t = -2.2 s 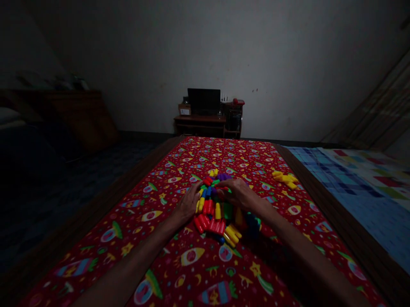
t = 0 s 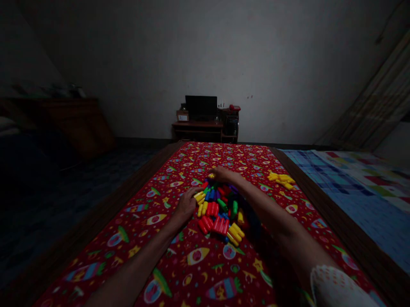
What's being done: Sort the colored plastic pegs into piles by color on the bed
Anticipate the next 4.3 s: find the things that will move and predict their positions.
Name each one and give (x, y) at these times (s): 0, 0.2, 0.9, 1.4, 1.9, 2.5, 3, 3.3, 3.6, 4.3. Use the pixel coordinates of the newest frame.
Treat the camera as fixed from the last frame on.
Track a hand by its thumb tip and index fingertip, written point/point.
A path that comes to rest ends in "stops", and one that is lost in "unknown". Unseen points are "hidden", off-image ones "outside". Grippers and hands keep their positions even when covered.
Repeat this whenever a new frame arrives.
yellow peg block: (211, 177) (218, 171) (275, 183) hidden hidden hidden hidden hidden hidden hidden
yellow peg block: (241, 217) (241, 217) (241, 217) (244, 210) (269, 189) (290, 186) hidden hidden hidden hidden
yellow peg block: (200, 197) (200, 197) (200, 197) (200, 197) (200, 197) (200, 197) (203, 197) (200, 193) (203, 197) (294, 183)
left hand: (194, 200)/(204, 191) (194, 200)/(204, 191) (199, 195)/(204, 187) (199, 195)/(204, 188) (198, 195)/(204, 189) (199, 195)/(204, 189) (200, 195)/(204, 189) (201, 193)/(198, 184) (206, 196)/(202, 185) unknown
right hand: (215, 178)/(209, 175) (220, 174)/(214, 170) (268, 184)/(263, 182) (246, 211)/(242, 204) (271, 181)/(271, 188) (290, 183)/(292, 184) unknown

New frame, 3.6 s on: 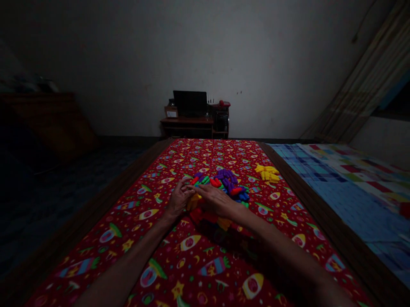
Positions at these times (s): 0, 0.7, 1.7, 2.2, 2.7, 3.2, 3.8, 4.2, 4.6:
yellow peg block: (193, 191) (277, 174) hidden hidden hidden hidden hidden hidden hidden
yellow peg block: (193, 203) hidden (210, 195) (268, 163) hidden hidden hidden hidden hidden
yellow peg block: (224, 223) (224, 223) (224, 223) (228, 221) (223, 212) (211, 195) (275, 169) (270, 173) hidden
right hand: (201, 203)/(192, 193) (278, 173)/(277, 171) (215, 198)/(210, 195) (272, 165)/(270, 160) (273, 166)/(267, 160) (212, 195)/(210, 193) (276, 165)/(275, 166) (272, 160)/(268, 162) (240, 172)/(238, 173)

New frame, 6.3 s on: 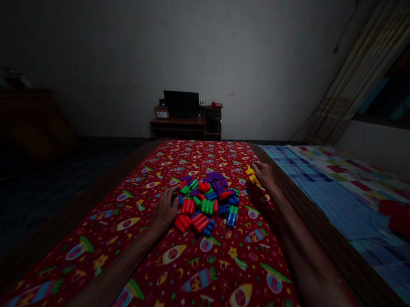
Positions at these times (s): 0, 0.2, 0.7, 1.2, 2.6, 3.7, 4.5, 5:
red peg block: (200, 223) (200, 223) (193, 237) (190, 242) stops
red peg block: (183, 223) (183, 223) (174, 236) (170, 241) stops
green peg block: (208, 206) (208, 206) (202, 220) (203, 231) stops
purple peg block: hidden hidden hidden (198, 188) (226, 179) (230, 179) hidden hidden
purple peg block: hidden hidden hidden hidden hidden hidden (214, 186) (224, 184)
left hand: (177, 197)/(180, 187) (174, 195)/(178, 186) (170, 191)/(173, 182) (171, 194)/(176, 187) (172, 195)/(179, 193) stops
right hand: (251, 166)/(247, 165) (229, 170)/(225, 172) (197, 181)/(191, 177) (201, 192)/(201, 193) (228, 177)/(227, 178) (239, 179)/(236, 177) (215, 186)/(214, 186) (227, 177)/(224, 179)

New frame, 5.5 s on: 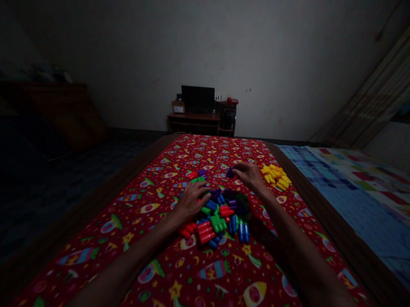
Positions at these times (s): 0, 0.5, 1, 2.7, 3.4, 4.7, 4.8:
purple peg block: (231, 172) (241, 177) (247, 167) hidden hidden hidden hidden
purple peg block: (202, 172) (202, 172) (202, 172) (207, 165) hidden hidden hidden
purple peg block: hidden hidden hidden hidden hidden (228, 170) (240, 170)
left hand: (210, 195)/(211, 192) (208, 196)/(208, 196) (217, 196)/(219, 191) (208, 170)/(207, 170) unknown
right hand: (233, 173)/(230, 175) (240, 177)/(238, 180) (249, 170)/(246, 171) (228, 191)/(224, 193) (234, 172)/(233, 178) (228, 173)/(226, 171) (240, 169)/(237, 166)

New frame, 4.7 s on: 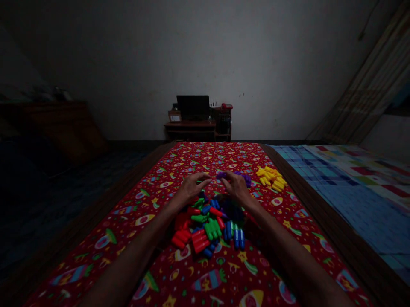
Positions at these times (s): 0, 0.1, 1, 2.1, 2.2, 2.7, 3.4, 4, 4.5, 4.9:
blue and green peg block: (238, 235) (238, 235) (238, 235) (238, 235) (238, 235) (238, 235) (238, 235) (236, 224) (217, 190) (208, 204)
purple peg block: (222, 176) (234, 175) hidden hidden hidden hidden hidden hidden hidden hidden
purple peg block: hidden (203, 197) (215, 185) hidden hidden hidden hidden hidden hidden hidden
left hand: (210, 182)/(210, 181) (205, 189)/(206, 186) (211, 189)/(212, 180) (204, 195)/(207, 194) (206, 198)/(208, 198) (207, 191)/(211, 188) (224, 212)/(228, 204) (234, 222)/(234, 221) (211, 191)/(213, 194) (208, 192)/(207, 199)
right hand: (222, 179)/(220, 176) (233, 173)/(230, 171) (218, 182)/(215, 184) (228, 192)/(227, 194) (229, 191)/(228, 193) (213, 199)/(209, 197) (249, 172)/(248, 173) (245, 168)/(242, 172) (219, 186)/(224, 192) (215, 193)/(214, 197)

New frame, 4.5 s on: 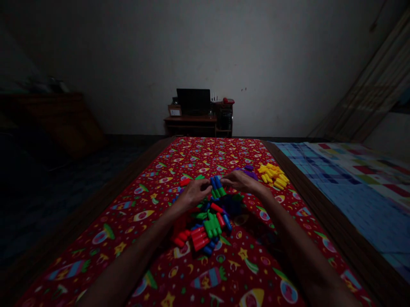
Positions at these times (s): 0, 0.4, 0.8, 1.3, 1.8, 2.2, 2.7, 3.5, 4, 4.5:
blue and green peg block: (217, 187) (208, 200) hidden hidden hidden hidden hidden hidden hidden hidden
red peg block: (183, 237) (183, 237) (183, 237) (183, 237) (183, 237) (183, 237) (183, 237) (183, 237) (183, 237) (183, 247)
small red peg block: hidden (217, 208) (215, 207) (236, 171) (237, 168) (229, 169) (211, 177) (214, 189) stops
left hand: (212, 187)/(213, 190) (208, 189)/(207, 195) (199, 196)/(202, 196) (212, 189)/(216, 188) (228, 177)/(230, 171) (234, 172)/(233, 172) (216, 180)/(209, 184) (190, 185)/(193, 185) (168, 201)/(175, 190) (194, 215)/(196, 199)
right hand: (220, 182)/(224, 189) (215, 190)/(214, 194) (223, 209)/(226, 208) (241, 173)/(242, 178) (242, 169)/(243, 174) (235, 174)/(238, 179) (240, 172)/(242, 176) (249, 170)/(245, 173) (233, 205)/(226, 195) (220, 211)/(214, 197)

